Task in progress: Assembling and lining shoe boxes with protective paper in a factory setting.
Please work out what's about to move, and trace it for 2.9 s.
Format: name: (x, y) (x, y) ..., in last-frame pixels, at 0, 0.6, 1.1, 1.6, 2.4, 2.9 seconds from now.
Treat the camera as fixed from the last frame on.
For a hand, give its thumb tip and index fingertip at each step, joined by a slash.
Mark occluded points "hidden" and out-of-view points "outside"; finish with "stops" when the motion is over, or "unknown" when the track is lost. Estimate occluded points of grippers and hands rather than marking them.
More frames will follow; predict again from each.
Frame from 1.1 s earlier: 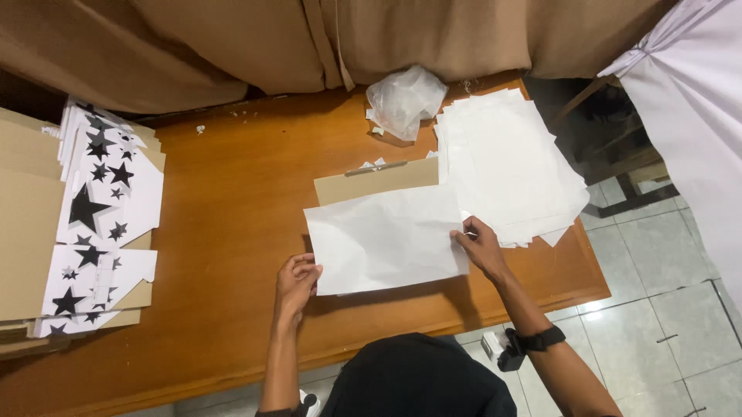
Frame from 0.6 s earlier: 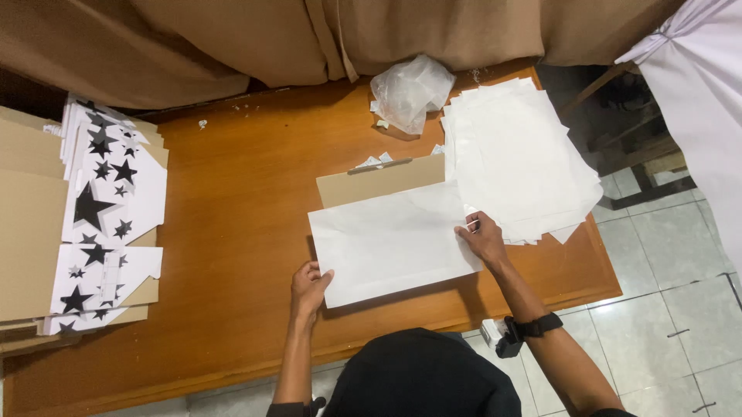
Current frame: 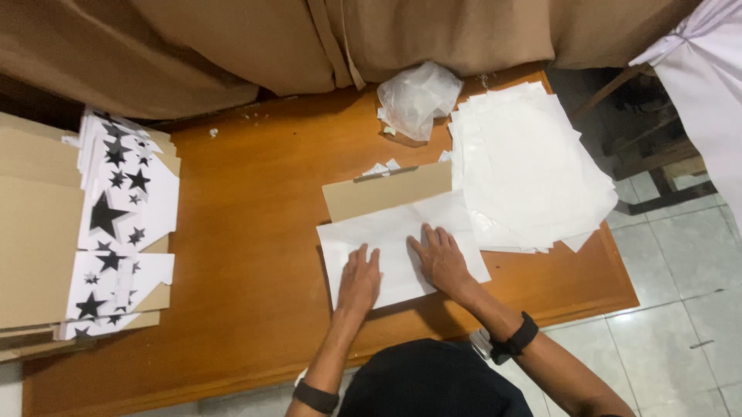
left hand: (380, 275)/(375, 249) (384, 277)/(377, 236) (373, 276)/(376, 240) (378, 285)/(374, 240) (386, 272)/(383, 247) (347, 284)/(341, 276)
right hand: (425, 255)/(410, 237) (420, 263)/(416, 227) (427, 257)/(416, 229) (424, 266)/(415, 231) (420, 257)/(417, 242) (455, 257)/(463, 252)

